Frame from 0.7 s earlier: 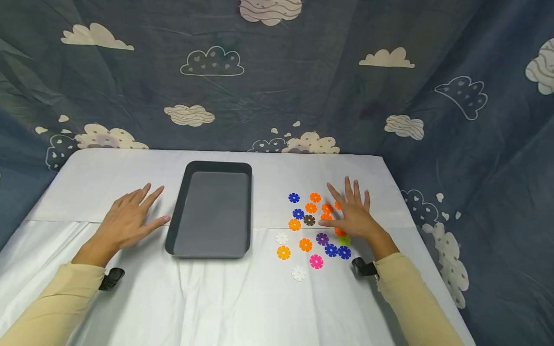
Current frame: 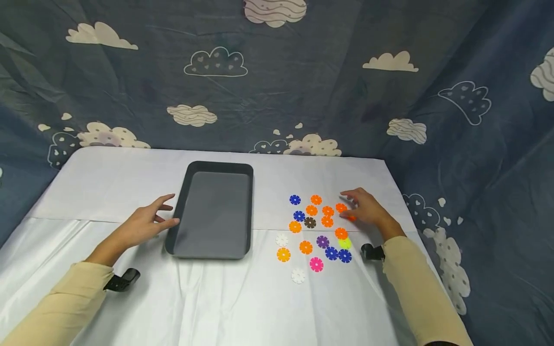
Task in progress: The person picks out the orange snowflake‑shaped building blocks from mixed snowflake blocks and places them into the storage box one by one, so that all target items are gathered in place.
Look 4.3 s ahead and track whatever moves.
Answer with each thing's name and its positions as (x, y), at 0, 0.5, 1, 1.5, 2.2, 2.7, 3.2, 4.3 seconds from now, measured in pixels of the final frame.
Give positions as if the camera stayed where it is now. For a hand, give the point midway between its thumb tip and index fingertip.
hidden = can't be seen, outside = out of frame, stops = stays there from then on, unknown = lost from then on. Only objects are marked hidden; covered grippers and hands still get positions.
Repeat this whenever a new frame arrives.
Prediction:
orange snowflake block: (341, 208) (341, 206) (341, 205) (322, 199) (247, 194) (209, 210) (190, 224) (183, 245)
right hand: (347, 203) (347, 206) (348, 205) (328, 196) (256, 191) (219, 207) (201, 221) (195, 236)

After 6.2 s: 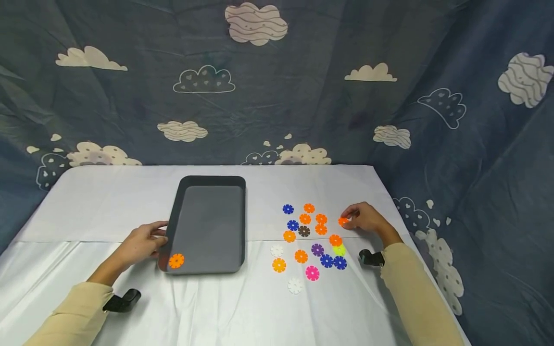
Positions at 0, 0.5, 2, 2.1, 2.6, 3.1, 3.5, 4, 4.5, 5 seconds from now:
orange snowflake block: (345, 222) (344, 221) (239, 197) (231, 197) (199, 217) (185, 232) (180, 240) stops
right hand: (349, 220) (349, 219) (249, 194) (241, 196) (209, 212) (197, 227) (192, 235) (201, 225) (244, 199) (304, 200)

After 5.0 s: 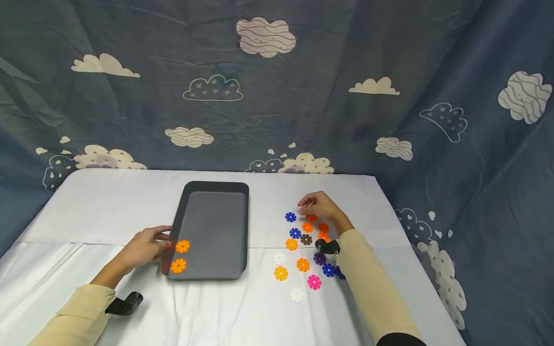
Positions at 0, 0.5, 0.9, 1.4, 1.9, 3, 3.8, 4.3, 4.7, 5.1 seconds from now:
orange snowflake block: (312, 217) (310, 216) (311, 215) (311, 215) (295, 206) (215, 208) (187, 230) stops
right hand: (306, 209) (315, 213) (317, 215) (317, 213) (300, 203) (223, 205) (198, 226) (201, 224) (228, 207) (270, 201)

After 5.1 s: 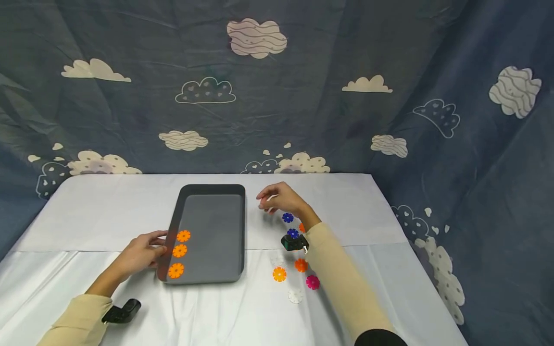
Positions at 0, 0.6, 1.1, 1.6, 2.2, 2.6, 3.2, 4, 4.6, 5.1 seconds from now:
orange snowflake block: (302, 228) (302, 228) (304, 226) (303, 225) (276, 210) (246, 203) (211, 211) (187, 220) stops
right hand: (267, 202) (306, 219) (309, 226) (307, 225) (281, 207) (253, 201) (218, 209) (199, 217) (197, 218) (216, 204)

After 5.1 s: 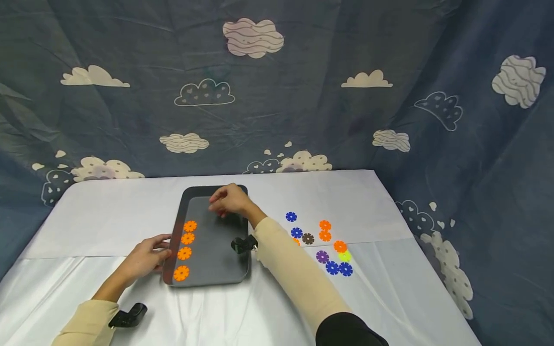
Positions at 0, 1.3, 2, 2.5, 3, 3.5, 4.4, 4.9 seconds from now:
orange snowflake block: (340, 246) (340, 246) (339, 246) (340, 244) (319, 231) (285, 215) (222, 206) (204, 209)
right hand: (219, 206) (340, 236) (343, 244) (344, 242) (324, 227) (291, 213) (232, 204) (213, 206)

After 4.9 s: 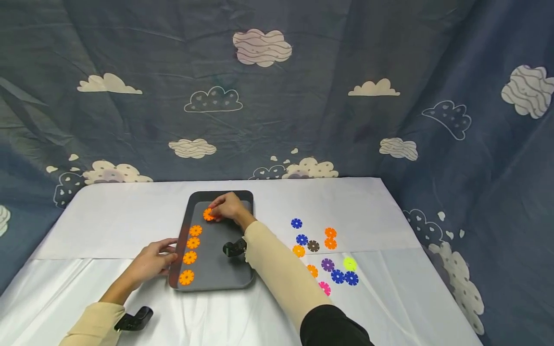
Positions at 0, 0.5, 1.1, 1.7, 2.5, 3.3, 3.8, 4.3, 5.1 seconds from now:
orange snowflake block: (209, 214) (199, 215) (198, 219) stops
orange snowflake block: (330, 233) (330, 233) (330, 233) (330, 233) hidden (329, 233) (330, 232) (292, 220) (225, 205)
right hand: (219, 211) (210, 214) (210, 214) (231, 206) (315, 225) (338, 235) (337, 231) (300, 216) (235, 203)

